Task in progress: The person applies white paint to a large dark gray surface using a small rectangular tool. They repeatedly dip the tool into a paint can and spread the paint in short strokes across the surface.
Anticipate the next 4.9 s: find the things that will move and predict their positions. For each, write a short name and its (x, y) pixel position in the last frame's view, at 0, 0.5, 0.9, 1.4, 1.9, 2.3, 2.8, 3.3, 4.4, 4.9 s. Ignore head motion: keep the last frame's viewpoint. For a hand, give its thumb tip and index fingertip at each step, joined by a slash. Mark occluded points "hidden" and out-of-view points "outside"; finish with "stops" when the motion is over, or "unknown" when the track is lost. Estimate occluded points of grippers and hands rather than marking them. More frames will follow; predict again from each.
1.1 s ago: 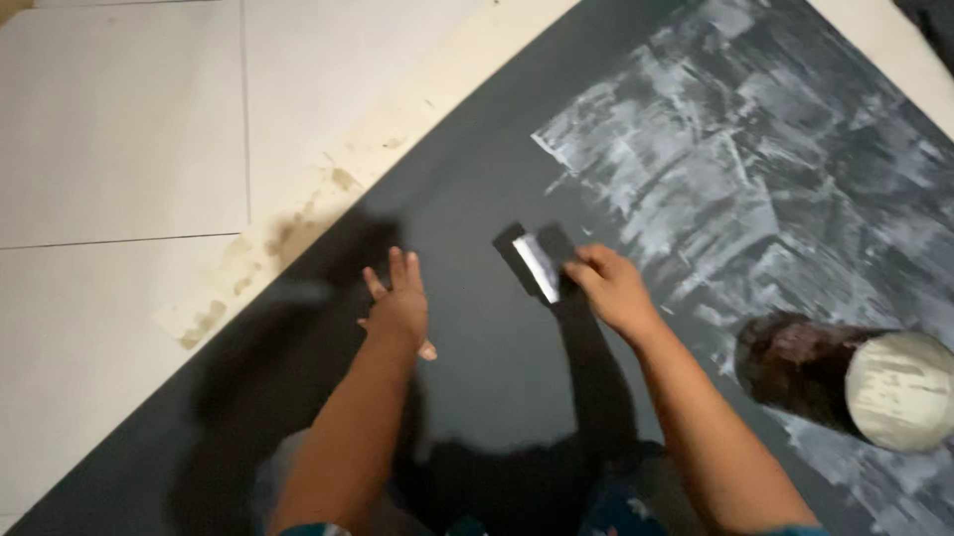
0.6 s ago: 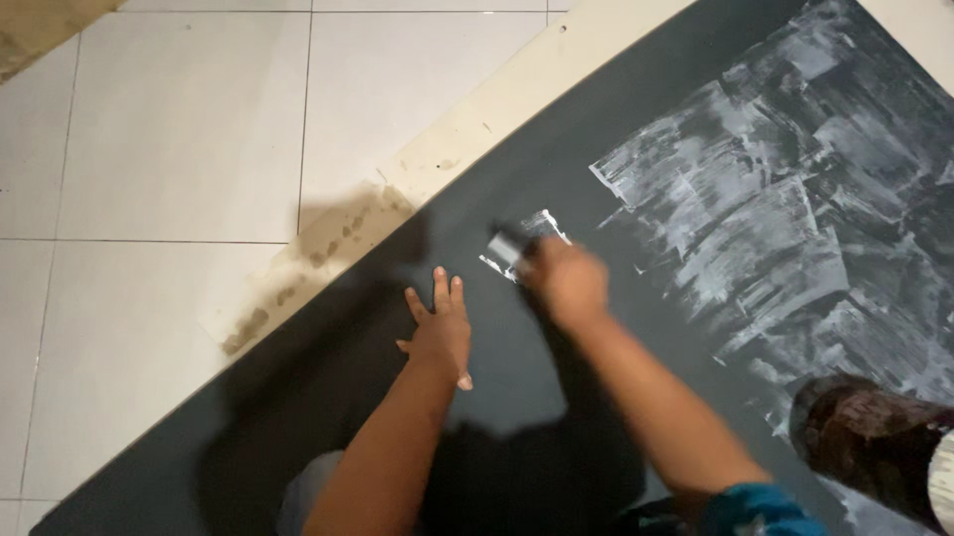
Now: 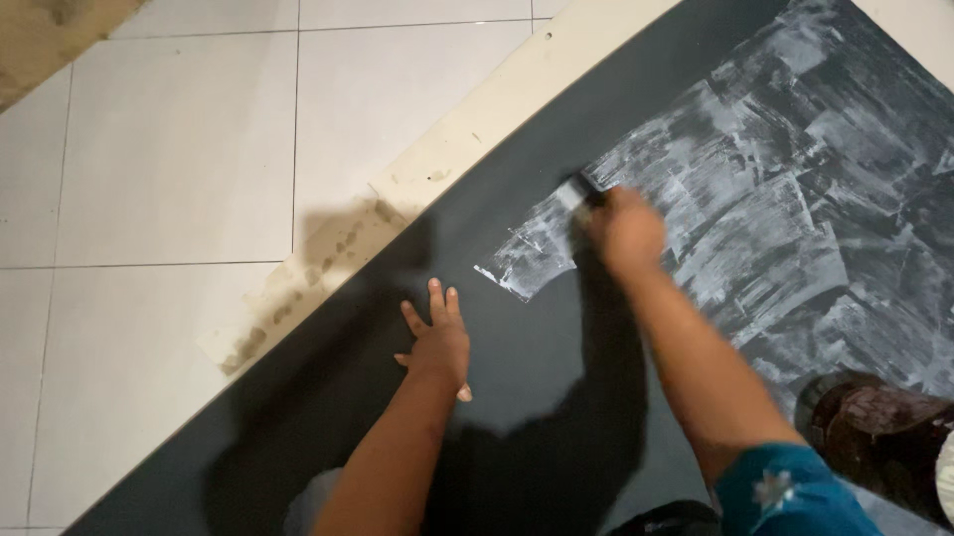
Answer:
small black rectangular paint spreader: (581, 194) (649, 267) outside outside (593, 272) (664, 243) (705, 254) outside (576, 357) (588, 339)
right hand: (583, 213)/(601, 207) (666, 294)/(680, 275) outside outside (601, 295)/(606, 282) (660, 253)/(669, 248) (695, 257)/(716, 249) outside (599, 376)/(606, 363) (616, 358)/(623, 344)

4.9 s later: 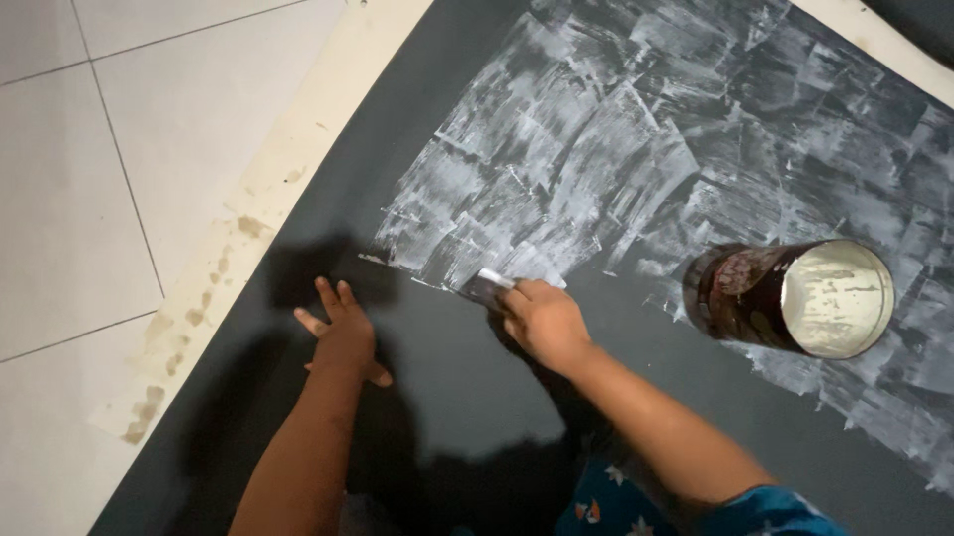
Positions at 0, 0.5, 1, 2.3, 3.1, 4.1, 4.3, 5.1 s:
small black rectangular paint spreader: (490, 289) (630, 256) (618, 274) (614, 282) (678, 306) (784, 499) (773, 530) (876, 493)
dark brown paint can: (793, 296) (793, 296) (793, 296) (793, 296) (793, 296) (819, 455) (820, 484) (814, 489)
left hand: (389, 381)/(340, 283) (386, 382)/(337, 285) (369, 413)/(318, 322) (371, 413)/(319, 355) (344, 392)/(297, 420) (363, 369)/(314, 398) stops
right hand: (520, 298)/(522, 283) (629, 260)/(652, 265) (623, 283)/(647, 277) (616, 293)/(638, 288) (696, 327)/(708, 329) (795, 528)/(817, 520) outside (854, 503)/(890, 485)

